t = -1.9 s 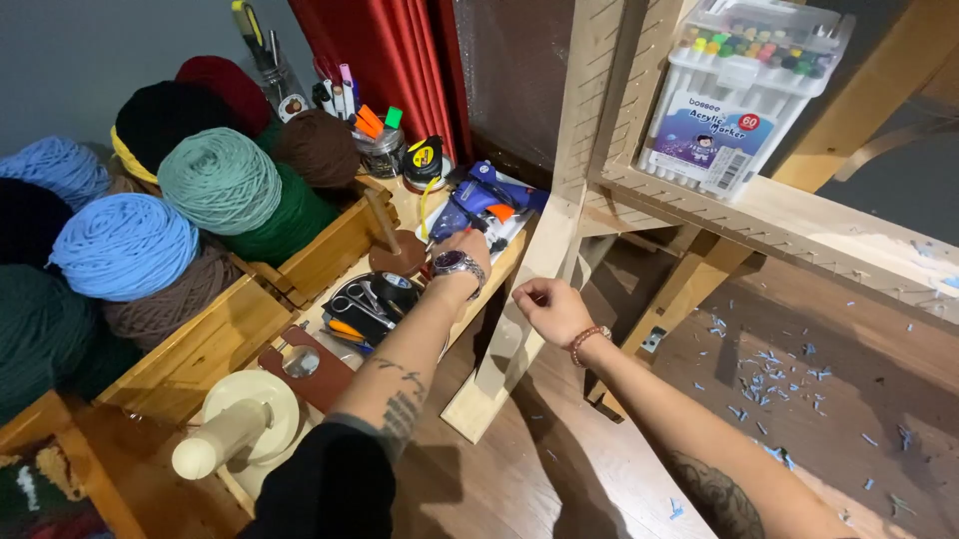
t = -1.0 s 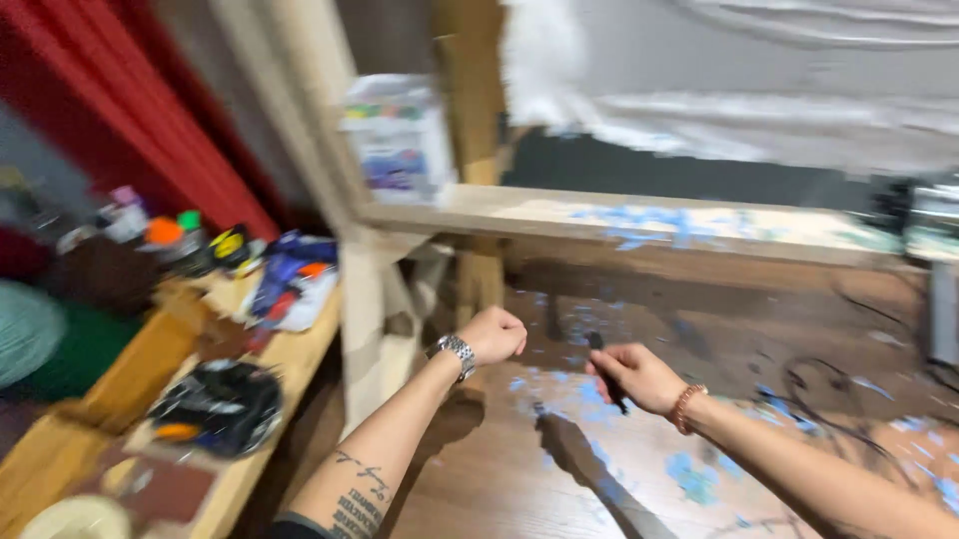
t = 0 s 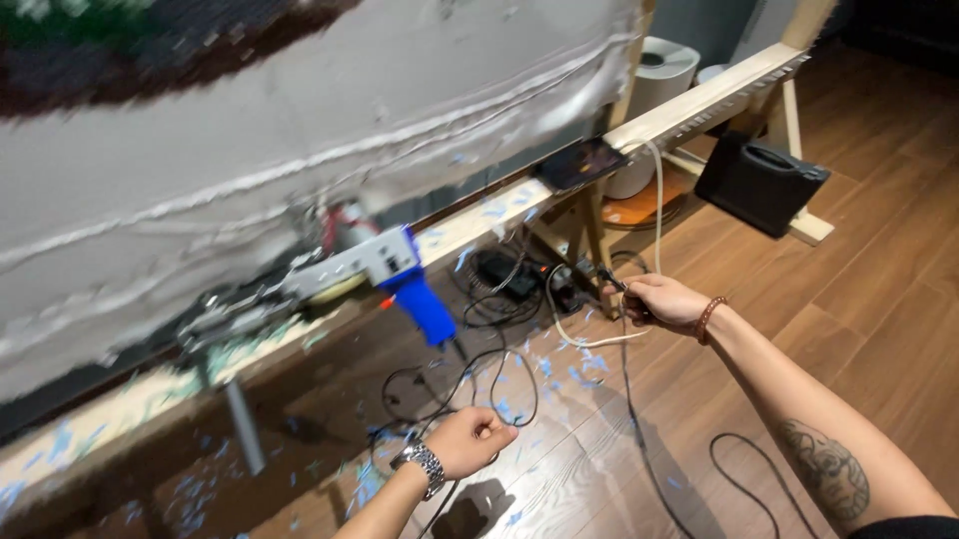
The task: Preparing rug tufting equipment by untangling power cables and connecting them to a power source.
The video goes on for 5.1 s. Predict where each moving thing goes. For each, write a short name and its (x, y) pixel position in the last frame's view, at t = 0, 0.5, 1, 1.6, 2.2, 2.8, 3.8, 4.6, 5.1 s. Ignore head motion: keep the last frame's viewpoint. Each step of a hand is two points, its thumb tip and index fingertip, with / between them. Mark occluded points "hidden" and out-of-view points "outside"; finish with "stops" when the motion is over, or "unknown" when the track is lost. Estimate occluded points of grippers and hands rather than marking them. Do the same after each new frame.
short black cable strap: (613, 283) (670, 129) (644, 116) (651, 124) (658, 132) stops
power strip with red sockets: (566, 292) (566, 292) (566, 292) (566, 292) (566, 292) (566, 292) (566, 292) (558, 294) (585, 320)
left hand: (516, 428)/(487, 443) (534, 236)/(501, 200) (522, 230)/(500, 217) (530, 223)/(511, 221) (436, 318)/(441, 334) (439, 460)/(425, 477) (534, 451)/(525, 444) (287, 322)/(278, 312) (569, 407)/(559, 403)
right hand: (629, 289)/(601, 297) (667, 149)/(666, 146) (652, 129)/(651, 126) (627, 129)/(627, 123) (467, 265)/(464, 264) (535, 361)/(542, 365) (584, 342)/(591, 342) (561, 318)/(577, 319) (590, 351)/(608, 346)

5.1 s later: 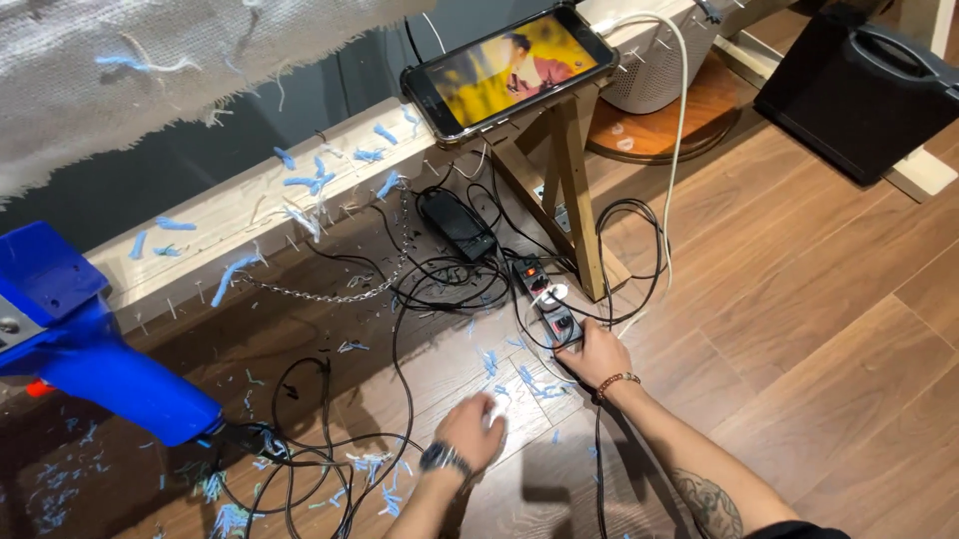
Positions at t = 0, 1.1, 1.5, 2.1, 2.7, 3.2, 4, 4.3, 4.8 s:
left hand: (508, 424)/(498, 412) (523, 350)/(516, 344) (460, 361)/(446, 360) (440, 446)/(451, 427) (495, 512)/outside (460, 538)/outside (543, 382)/(542, 363) (566, 359)/(546, 337) (560, 354)/(551, 333)
right hand: (549, 349)/(579, 338) (563, 338)/(566, 329) (562, 336)/(565, 328) (568, 337)/(568, 327) (561, 330)/(565, 325) (566, 322)/(570, 333) (559, 335)/(565, 334) stops

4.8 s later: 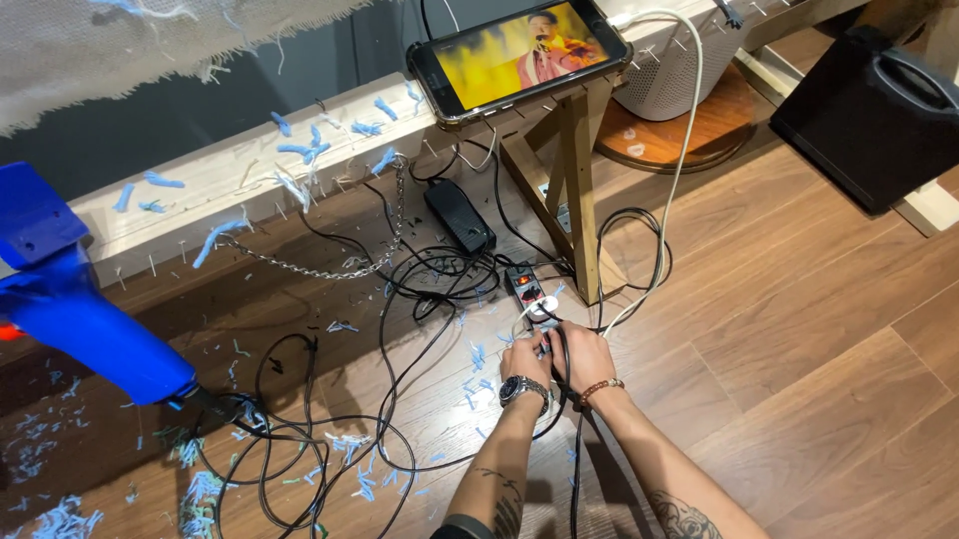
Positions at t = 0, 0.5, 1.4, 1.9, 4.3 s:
black ribbed power adapter with cords: (460, 217) (460, 217) (460, 217) (460, 217) (430, 319)
left hand: (547, 355)/(540, 333) (549, 357)/(543, 336) (550, 356)/(542, 336) (550, 355)/(546, 339) outside
right hand: (553, 333)/(560, 342) (554, 333)/(556, 343) (551, 332)/(555, 340) (547, 332)/(548, 326) (426, 333)/(430, 322)

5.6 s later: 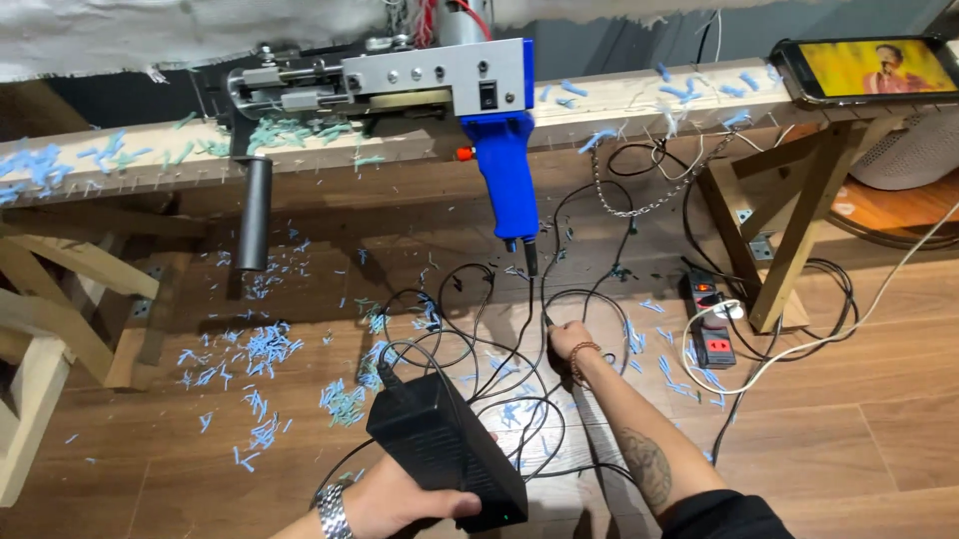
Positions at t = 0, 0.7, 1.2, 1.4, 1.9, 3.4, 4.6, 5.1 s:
black ribbed power adapter with cords: (447, 449) (477, 338) (528, 189) (475, 101) (471, 100) (716, 112) (649, 49) outside
left hand: (474, 503)/(489, 447) (528, 427)/(539, 341) (580, 268)/(582, 193) (518, 189)/(540, 113) (444, 129)/(504, 90) (801, 35)/(784, 28) outside outside
right hand: (550, 327)/(553, 343) (599, 324)/(593, 329) (609, 398)/(557, 404) (603, 473)/(607, 467) (746, 151)/(722, 250) (696, 287)/(671, 295) (668, 276)/(643, 239) (716, 363)/(723, 376)

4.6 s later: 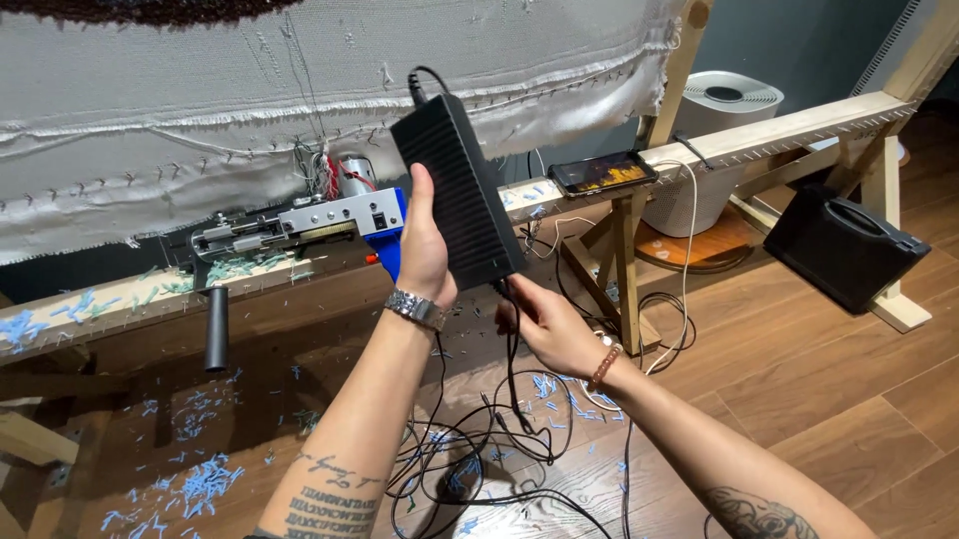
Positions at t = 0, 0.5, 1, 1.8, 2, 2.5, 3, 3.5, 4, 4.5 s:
black ribbed power adapter with cords: (457, 192) (383, 170) (534, 261) (428, 194) (412, 191) (538, 259) (489, 210) (427, 191) (558, 283) (541, 261)
left hand: (418, 172)/(462, 158) (378, 154)/(348, 140) (545, 251)/(553, 213) (386, 172)/(411, 179) (384, 163)/(382, 168) (536, 240)/(548, 206) (454, 187)/(493, 184) (414, 167)/(401, 161) (544, 254)/(569, 241) (510, 221)/(546, 235)
right hand: (503, 308)/(485, 290) (523, 342)/(536, 352) (592, 227)/(598, 205) (512, 290)/(486, 267) (533, 320)/(514, 323) (595, 188)/(612, 169) (509, 247)/(498, 254) (541, 297)/(541, 312) (628, 188)/(636, 166) (584, 188)/(586, 166)

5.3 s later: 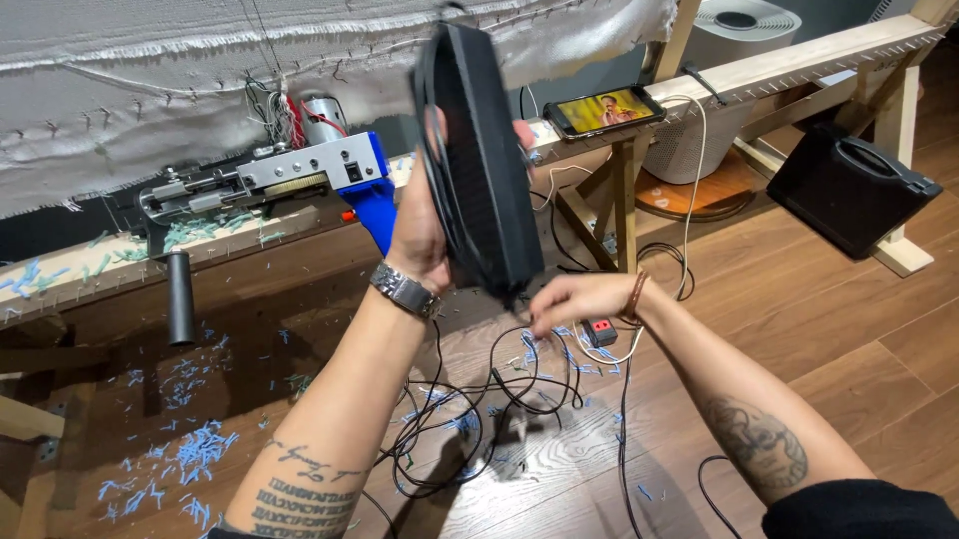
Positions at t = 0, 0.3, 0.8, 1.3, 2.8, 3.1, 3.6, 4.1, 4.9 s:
black ribbed power adapter with cords: (477, 162) (516, 230) (523, 249) (525, 252) (522, 276) (517, 313) (501, 214) (512, 214) (531, 282)
left hand: (440, 115)/(523, 121) (504, 181)/(528, 210) (536, 215)/(542, 227) (540, 235)/(528, 211) (528, 241)/(541, 257) (548, 286)/(541, 289) (485, 177)/(483, 193) (482, 170)/(510, 196) (554, 263)/(535, 232)
right hand: (534, 333)/(531, 341) (544, 241)/(544, 256) (570, 229)/(582, 238) (611, 176)/(609, 175) (576, 255)/(573, 253) (611, 210)/(605, 206) (560, 315)/(575, 355) (546, 335)/(565, 352) (613, 209)/(608, 214)

